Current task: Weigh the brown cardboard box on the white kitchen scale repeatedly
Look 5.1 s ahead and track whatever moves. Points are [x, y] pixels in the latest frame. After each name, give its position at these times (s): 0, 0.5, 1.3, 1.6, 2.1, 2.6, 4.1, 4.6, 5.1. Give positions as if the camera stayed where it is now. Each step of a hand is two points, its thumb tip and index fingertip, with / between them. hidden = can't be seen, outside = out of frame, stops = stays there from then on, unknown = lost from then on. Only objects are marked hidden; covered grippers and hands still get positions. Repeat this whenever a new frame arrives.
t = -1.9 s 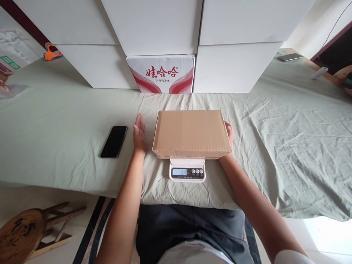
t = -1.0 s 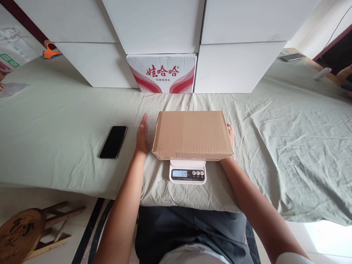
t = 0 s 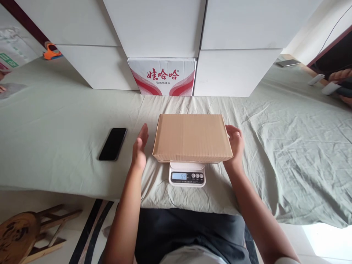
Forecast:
brown cardboard box: [192, 137] [194, 137] [192, 112] stops
left hand: [138, 138]/[145, 125] [151, 165]/[162, 149] [161, 123]/[168, 120] [160, 123]/[167, 120] stops
right hand: [236, 131]/[227, 128] [235, 158]/[222, 143] [220, 123]/[209, 118] [215, 125]/[209, 116] [212, 126]/[208, 116] [215, 125]/[209, 116] [211, 143]/[217, 126] [204, 172]/[212, 149] [203, 172]/[206, 149]

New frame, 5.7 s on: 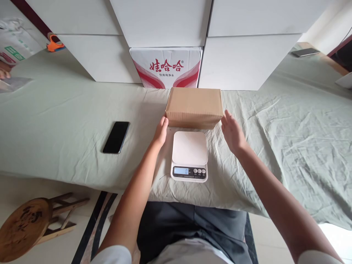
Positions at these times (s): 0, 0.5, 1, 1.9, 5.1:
brown cardboard box: [194, 106] [194, 107] [193, 106] [196, 134] [197, 134]
left hand: [166, 118]/[171, 113] [165, 118]/[170, 112] [157, 125]/[166, 116] [150, 160]/[164, 146] [148, 128]/[157, 119]
right hand: [230, 119]/[224, 109] [222, 119]/[216, 106] [230, 123]/[219, 105] [233, 164]/[227, 141] [240, 134]/[231, 130]

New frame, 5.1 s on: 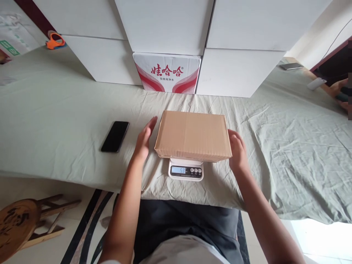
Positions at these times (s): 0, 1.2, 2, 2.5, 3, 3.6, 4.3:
brown cardboard box: [194, 135] [191, 108] [192, 110] [192, 110] [191, 109] [195, 127] [194, 134]
left hand: [148, 127]/[156, 119] [163, 119]/[169, 114] [164, 118]/[162, 109] [164, 118]/[165, 110] [169, 120]/[171, 113] [153, 153]/[163, 135] [152, 160]/[162, 142]
right hand: [233, 135]/[225, 132] [218, 121]/[210, 111] [222, 124]/[222, 115] [220, 124]/[219, 115] [216, 123]/[211, 114] [228, 157]/[222, 140] [229, 162]/[223, 144]

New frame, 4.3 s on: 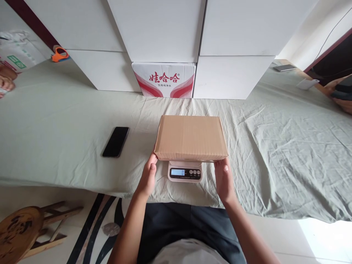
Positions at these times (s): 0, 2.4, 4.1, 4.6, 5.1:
brown cardboard box: [191, 137] [191, 137] [189, 112] stops
left hand: [151, 163]/[161, 145] [143, 142]/[153, 128] [162, 119]/[169, 115] [161, 120]/[165, 112] [161, 119]/[168, 112]
right hand: [225, 163]/[220, 145] [227, 131]/[215, 124] [215, 119]/[205, 112] [221, 121]/[214, 111] [218, 121]/[209, 111]

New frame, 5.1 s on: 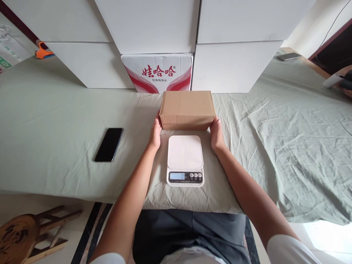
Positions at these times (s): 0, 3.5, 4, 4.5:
brown cardboard box: [188, 109] [190, 137] stops

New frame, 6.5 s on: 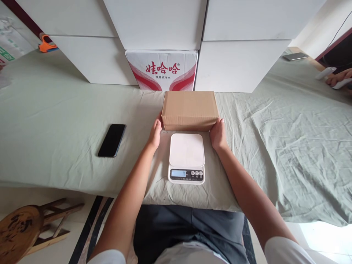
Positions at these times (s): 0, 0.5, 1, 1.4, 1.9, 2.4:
brown cardboard box: [190, 109] [190, 110] [195, 113] [192, 137] stops
left hand: [158, 120]/[165, 112] [159, 120]/[166, 112] [141, 143]/[157, 127] [145, 166]/[158, 149] [134, 149]/[141, 131] [138, 147]/[144, 132]
right hand: [225, 118]/[211, 108] [222, 120]/[211, 108] [241, 138]/[223, 123] [236, 165]/[224, 145] [245, 138]/[239, 122] [234, 137]/[228, 126]

